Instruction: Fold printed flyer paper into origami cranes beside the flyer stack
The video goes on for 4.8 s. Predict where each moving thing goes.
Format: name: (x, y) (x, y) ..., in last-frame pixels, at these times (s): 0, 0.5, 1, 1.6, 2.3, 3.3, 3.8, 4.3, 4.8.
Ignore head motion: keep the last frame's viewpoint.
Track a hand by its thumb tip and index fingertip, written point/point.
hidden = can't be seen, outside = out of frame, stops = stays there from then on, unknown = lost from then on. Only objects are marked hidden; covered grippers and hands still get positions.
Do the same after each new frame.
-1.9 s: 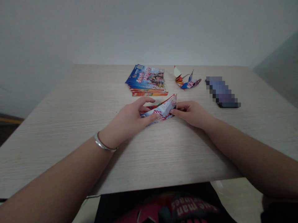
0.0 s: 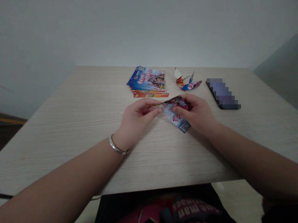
printed flyer sheet: (175, 113) (174, 113) (174, 117) (175, 117) (174, 118) (172, 121) (171, 119) (169, 111) (166, 105)
left hand: (163, 111)/(160, 106) (163, 113)/(165, 110) (164, 113)/(168, 110) (164, 115)/(165, 118) (165, 116)/(163, 119) (162, 115)/(160, 118) (162, 115)/(160, 118) (157, 111)/(156, 115) (151, 107)/(151, 110)
right hand: (170, 109)/(170, 104) (172, 109)/(170, 106) (171, 110)/(170, 108) (172, 108)/(168, 108) (173, 109)/(172, 111) (170, 112)/(168, 115) (170, 114)/(168, 114) (171, 115)/(170, 107) (174, 103)/(174, 108)

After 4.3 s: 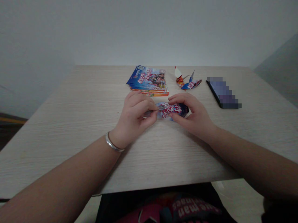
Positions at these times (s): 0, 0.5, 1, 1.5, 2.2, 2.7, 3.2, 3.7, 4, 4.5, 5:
printed flyer sheet: (168, 110) (165, 104) (168, 104) (166, 106) (170, 99) (168, 96) (164, 101) (163, 101) (163, 103) (161, 99) (161, 98)
left hand: (157, 110)/(156, 114) (151, 106)/(150, 109) (156, 107)/(155, 109) (156, 108)/(155, 111) (156, 104)/(153, 102) (159, 107)/(156, 96) (162, 111)/(160, 98) (158, 112)/(160, 101) (161, 112)/(160, 105) (165, 113)/(160, 83) (168, 121)/(156, 80)
right hand: (171, 113)/(170, 106) (174, 102)/(174, 107) (173, 107)/(171, 104) (170, 112)/(167, 109) (174, 107)/(172, 103) (186, 95)/(185, 100) (179, 105)/(176, 105) (180, 105)/(176, 100) (174, 110)/(170, 101) (176, 107)/(173, 106) (177, 108)/(170, 106)

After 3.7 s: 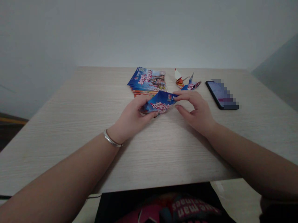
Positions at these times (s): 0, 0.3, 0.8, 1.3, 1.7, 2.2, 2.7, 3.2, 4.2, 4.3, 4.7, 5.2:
printed flyer sheet: (161, 102) (161, 104) (158, 101) (159, 99) (161, 105) (163, 109) (163, 110) (163, 111) (164, 108) stops
left hand: (156, 112)/(158, 102) (158, 113)/(158, 106) (163, 113)/(158, 86) (166, 121)/(153, 82) (165, 118)/(165, 92) (165, 118)/(169, 102) (163, 119)/(170, 105) (163, 117)/(168, 106) (160, 110)/(161, 111) (160, 110)/(161, 112) (160, 111)/(161, 113) (163, 115)/(164, 113)
right hand: (177, 106)/(173, 101) (171, 111)/(168, 102) (173, 108)/(170, 107) (174, 109)/(167, 107) (172, 112)/(166, 113) (170, 110)/(173, 108) (175, 106)/(177, 102) (175, 108)/(174, 106) (172, 111)/(172, 111) (171, 112)/(172, 111) (170, 112)/(171, 112) (169, 114)/(167, 114)

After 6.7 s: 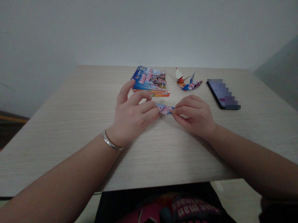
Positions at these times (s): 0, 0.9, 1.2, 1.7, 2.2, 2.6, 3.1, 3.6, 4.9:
printed flyer sheet: (164, 109) (165, 109) (164, 110) (163, 111) (163, 111) (163, 112) (165, 117) (164, 120) (162, 118)
left hand: (157, 110)/(157, 113) (160, 113)/(161, 107) (161, 113)/(162, 110) (160, 114)/(164, 112) (159, 109)/(160, 109) (156, 104)/(156, 114) (160, 110)/(164, 109) (161, 112)/(161, 118) (157, 111)/(157, 112)
right hand: (172, 114)/(174, 116) (174, 112)/(171, 113) (168, 115)/(166, 114) (172, 112)/(169, 112) (172, 108)/(175, 107) (168, 107)/(173, 109) (169, 109)/(170, 112) (165, 113)/(166, 115) (169, 108)/(172, 111)

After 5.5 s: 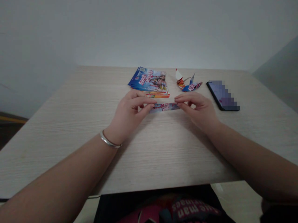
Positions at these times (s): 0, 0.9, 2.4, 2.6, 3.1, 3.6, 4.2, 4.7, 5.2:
printed flyer sheet: (164, 107) (161, 100) (162, 103) (162, 104) (162, 102) (164, 107) (166, 110) (162, 110) (162, 110)
left hand: (152, 106)/(155, 104) (150, 108)/(131, 73) (160, 117)/(161, 117) (159, 117)/(157, 121) (161, 121)/(160, 86) (157, 118)/(161, 99) (158, 118)/(164, 114) (158, 117)/(159, 114) (158, 119)/(158, 116)
right hand: (177, 104)/(174, 103) (170, 107)/(173, 102) (170, 111)/(171, 111) (170, 110)/(173, 113) (169, 110)/(173, 97) (172, 108)/(177, 92) (168, 111)/(168, 99) (167, 112)/(171, 108) (167, 121)/(164, 113)

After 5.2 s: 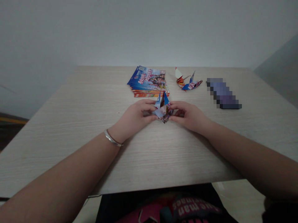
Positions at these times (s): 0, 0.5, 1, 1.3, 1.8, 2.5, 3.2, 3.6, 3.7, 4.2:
printed flyer sheet: (163, 109) (165, 102) (164, 100) (164, 100) (164, 103) (163, 106) (162, 107) (163, 108) (163, 109) (165, 111)
left hand: (159, 117)/(159, 115) (160, 111)/(159, 109) (157, 105)/(155, 109) (158, 106)/(156, 105) (159, 108)/(154, 101) (161, 109)/(161, 106) (160, 106)/(158, 109) (160, 107)/(158, 109) (160, 108)/(157, 109) (166, 110)/(161, 109)
right hand: (169, 119)/(165, 112) (170, 109)/(169, 107) (172, 102)/(172, 103) (170, 104)/(171, 104) (169, 110)/(173, 104) (168, 112)/(168, 106) (167, 111)/(168, 105) (167, 111)/(169, 106) (167, 111)/(168, 104) (167, 112)/(168, 109)

